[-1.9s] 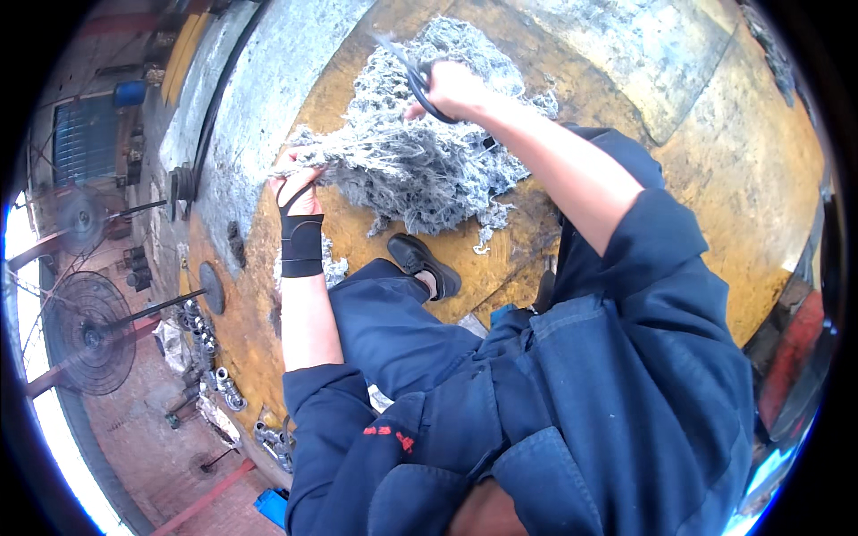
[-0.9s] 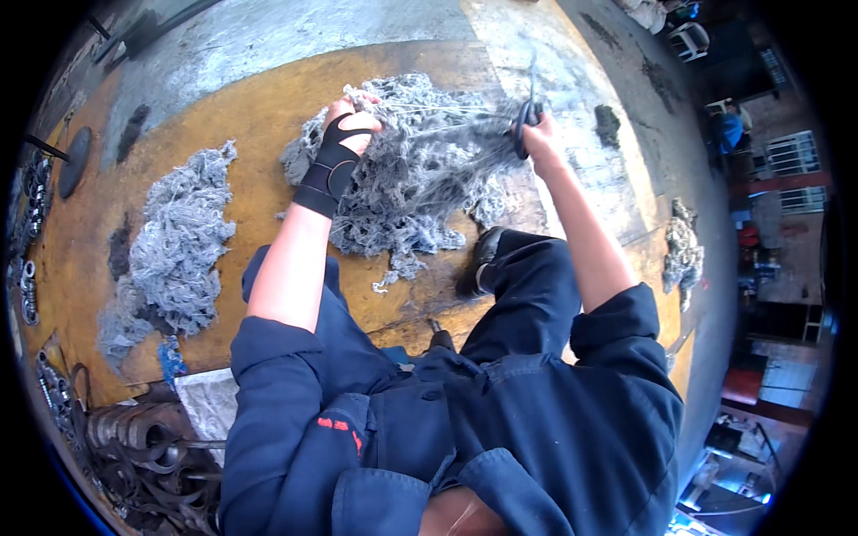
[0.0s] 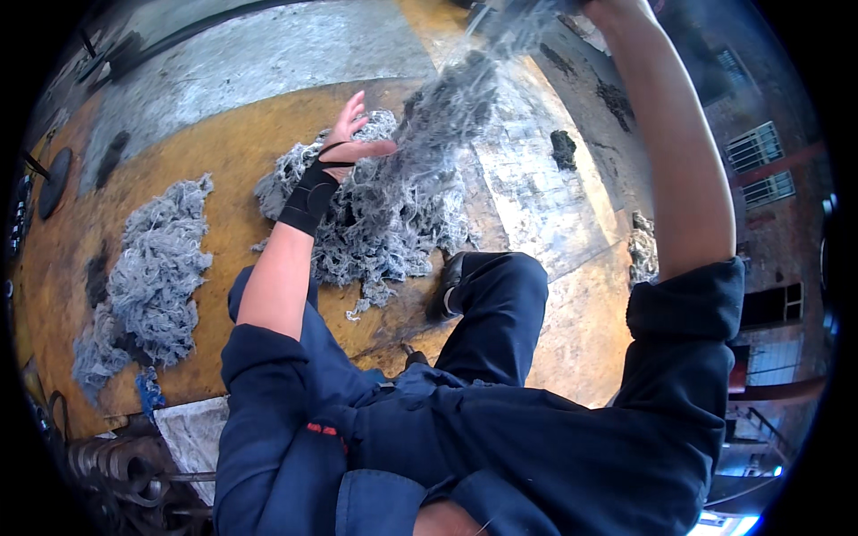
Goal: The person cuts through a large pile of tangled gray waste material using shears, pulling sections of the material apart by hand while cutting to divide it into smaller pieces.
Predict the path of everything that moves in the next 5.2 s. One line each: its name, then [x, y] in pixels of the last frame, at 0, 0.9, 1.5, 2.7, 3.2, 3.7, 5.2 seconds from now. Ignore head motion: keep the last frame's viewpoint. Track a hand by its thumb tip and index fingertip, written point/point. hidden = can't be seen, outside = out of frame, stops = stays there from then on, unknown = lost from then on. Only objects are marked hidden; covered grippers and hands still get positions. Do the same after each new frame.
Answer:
black-handled shears: hidden [418, 129] [390, 125] [395, 169] [413, 174] [366, 227] [351, 186]
clump of gray waste threads: [449, 107] [378, 132] [326, 137] [282, 151] [257, 144] [237, 152] [252, 151]
left hand: [391, 148]/[361, 95] [379, 159]/[383, 130] [298, 125]/[312, 114] [260, 128]/[276, 117] [230, 123]/[261, 112] [211, 127]/[240, 120] [229, 131]/[248, 124]
right hand: outside [404, 138]/[412, 131] [379, 116]/[373, 137] [397, 189]/[410, 179] [398, 172]/[399, 193] [359, 205]/[356, 260] [344, 171]/[342, 214]

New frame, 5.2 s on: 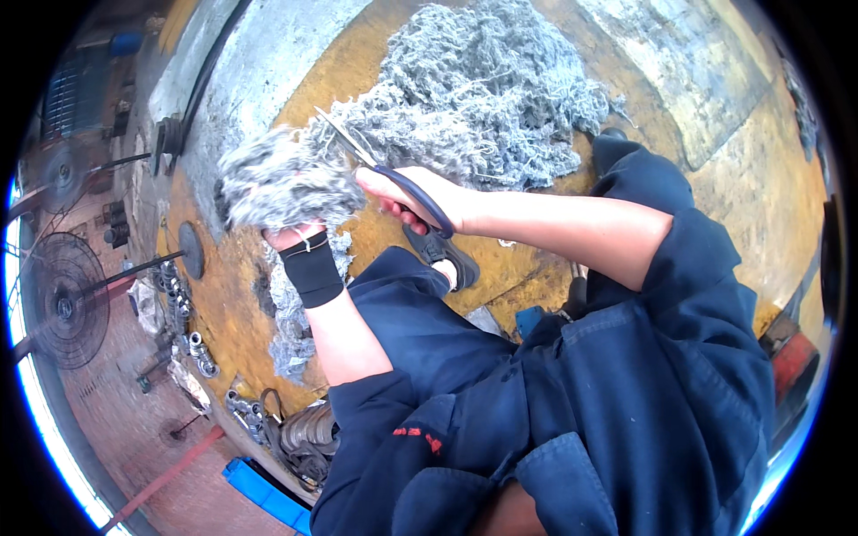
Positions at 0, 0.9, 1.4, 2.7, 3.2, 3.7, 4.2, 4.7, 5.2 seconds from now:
black-handled shears: [382, 177] [471, 53] [428, 230] [417, 151] [417, 143] [431, 118] [471, 62] [485, 74] [528, 50]
clump of gray waste threads: [286, 181] [284, 162] [257, 189] [348, 140] [350, 132] [363, 139] [328, 156] [212, 288] hidden
left hand: [247, 192]/[265, 160] [322, 152]/[292, 132] [261, 188]/[251, 165] [349, 143]/[357, 127] [342, 130]/[354, 110] [368, 132]/[380, 115] [324, 156]/[325, 143] [213, 272]/[197, 280] [313, 184]/[288, 179]
right hand: [356, 174]/[395, 208] [452, 11]/[443, 79] [404, 200]/[427, 271] [386, 142]/[423, 187] [391, 141]/[439, 183] [404, 112]/[447, 160] [438, 60]/[488, 87] [450, 82]/[491, 95] outside/[487, 41]

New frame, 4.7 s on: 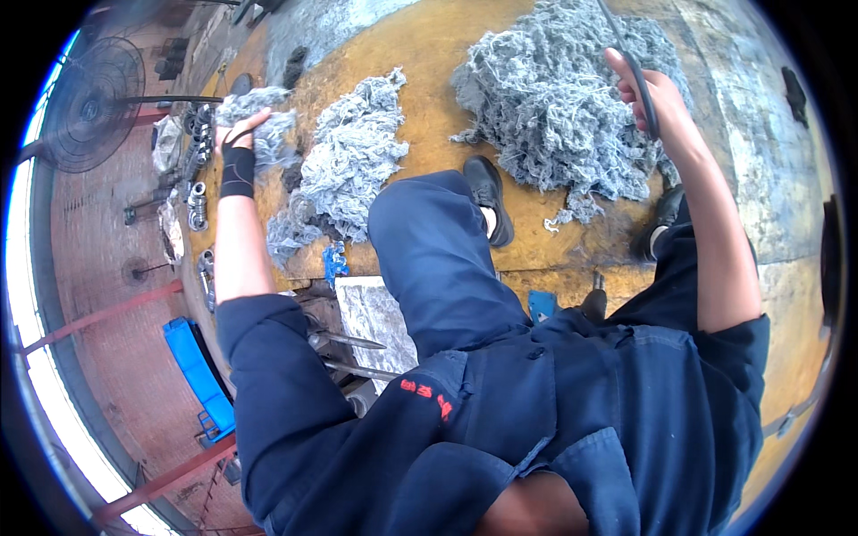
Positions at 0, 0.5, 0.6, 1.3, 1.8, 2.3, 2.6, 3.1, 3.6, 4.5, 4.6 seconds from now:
black-handled shears: [633, 70] [677, 74] [677, 74] [693, 75] [664, 42] [577, 27] [588, 11] [607, 27] [686, 48] [600, 23] [604, 26]
large pile of tangled gray waste: [563, 105] [563, 105] [563, 105] [574, 106] [628, 120] [604, 97] stops
clump of gray waste threads: hidden hidden hidden hidden [516, 26] [544, 6] outside [582, 21] [638, 46] [581, 15] [582, 13]
left hand: [270, 110]/[247, 114] [412, 78]/[388, 63] [487, 100]/[456, 68] [539, 114]/[539, 95] outside outside outside [594, 30]/[582, 14] [613, 94]/[615, 66] [585, 36]/[576, 11] [591, 39]/[583, 11]
right hand: [608, 56]/[623, 90] [673, 16]/[650, 48] [673, 16]/[657, 47] [688, 32]/[673, 46] [644, 41]/[655, 60] [552, 54]/[586, 39] [565, 30]/[591, 3] [591, 51]/[620, 21] [654, 13]/[653, 17] [580, 62]/[622, 36] [583, 55]/[623, 36]

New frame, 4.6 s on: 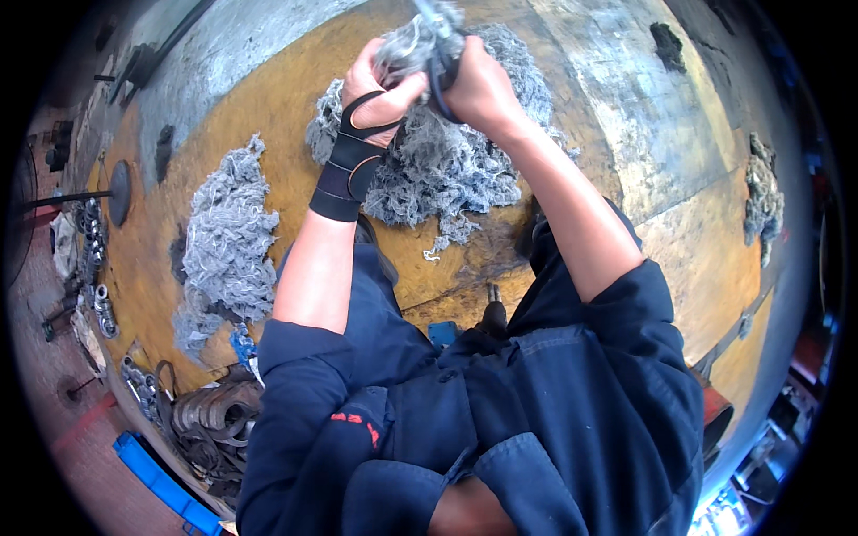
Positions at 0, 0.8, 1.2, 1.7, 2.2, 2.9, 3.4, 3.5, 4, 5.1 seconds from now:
black-handled shears: [440, 54] [570, 45] [568, 36] [509, 40] [412, 68] [365, 216] [399, 208] [405, 210] [408, 227] [448, 213]
clump of gray waste threads: [413, 48] [508, 44] [511, 41] [413, 54] [381, 68] [352, 207] [382, 213] [389, 216] [398, 230] [380, 243]
left hand: [421, 76]/[413, 47] [448, 89]/[449, 79] [399, 72]/[407, 62] [319, 55]/[328, 42] [340, 93]/[378, 92] [357, 182]/[381, 181] [372, 186]/[399, 189] [371, 182]/[404, 183] [391, 201]/[401, 200] [380, 226]/[393, 205]
right hand: [419, 92]/[462, 57] [531, 52]/[535, 26] [536, 35]/[540, 27] [472, 36]/[483, 17] [398, 91]/[425, 55] [380, 240]/[392, 205] [403, 238]/[418, 217] [407, 236]/[425, 219] [390, 250]/[406, 239] [423, 202]/[450, 241]

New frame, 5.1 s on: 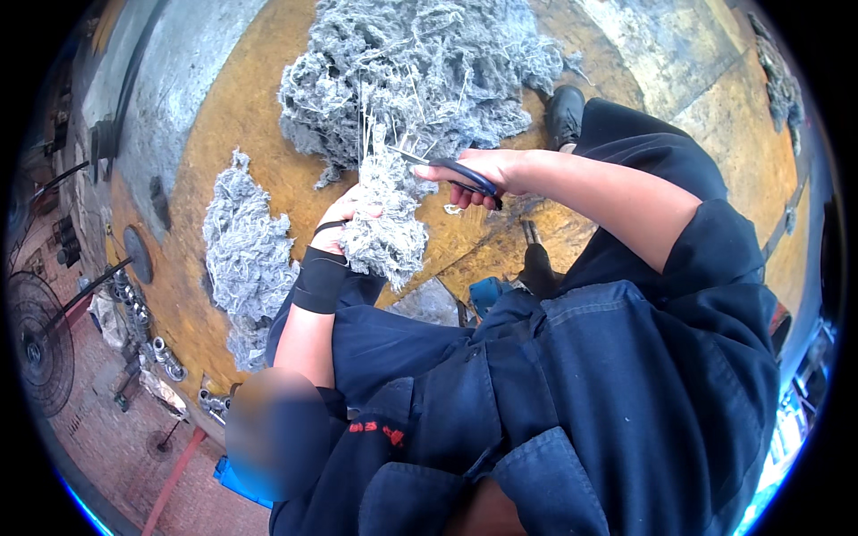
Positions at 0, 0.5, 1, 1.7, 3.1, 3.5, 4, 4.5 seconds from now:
black-handled shears: [450, 172] [447, 221] [470, 168] [425, 165] [426, 171] [415, 176] [414, 173] [405, 169]
left hand: [377, 212]/[388, 180] [365, 216]/[383, 169] [374, 215]/[379, 179] [376, 218]/[383, 216] [393, 245]/[381, 221] [392, 245]/[388, 220] [397, 238]/[386, 208] [395, 230]/[384, 194]
right hand: [416, 171]/[463, 201] [410, 232]/[467, 251] [440, 163]/[486, 204] [394, 175]/[452, 189] [399, 173]/[446, 202] [387, 182]/[440, 197] [385, 171]/[440, 191] [379, 137]/[429, 183]

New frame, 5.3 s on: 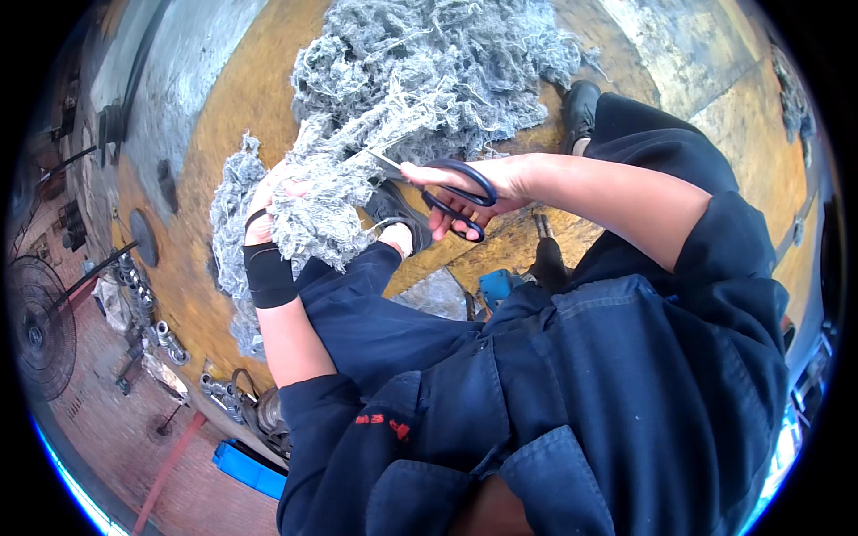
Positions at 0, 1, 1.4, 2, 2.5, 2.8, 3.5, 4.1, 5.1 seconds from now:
black-handled shears: [440, 188] [401, 152] [407, 154] [447, 158] [449, 184] [430, 174] [430, 152] [459, 157] [440, 196]
clump of gray waste threads: [319, 208] [354, 203] [358, 204] [306, 207] [305, 216] [321, 228] [384, 245] [364, 239] [379, 246]
left hand: [299, 189]/[304, 155] [343, 191]/[351, 164] [349, 192]/[361, 168] [281, 186]/[285, 177] [274, 195]/[284, 173] [300, 214]/[318, 179] [392, 228]/[386, 195] [364, 241]/[371, 214] [387, 238]/[388, 233]
right hand: [407, 168]/[444, 231] [365, 136]/[412, 184] [371, 145]/[423, 184] [410, 157]/[469, 175] [411, 174]/[460, 222] [399, 155]/[439, 218] [392, 143]/[444, 170] [435, 172]/[480, 187] [403, 199]/[463, 218]

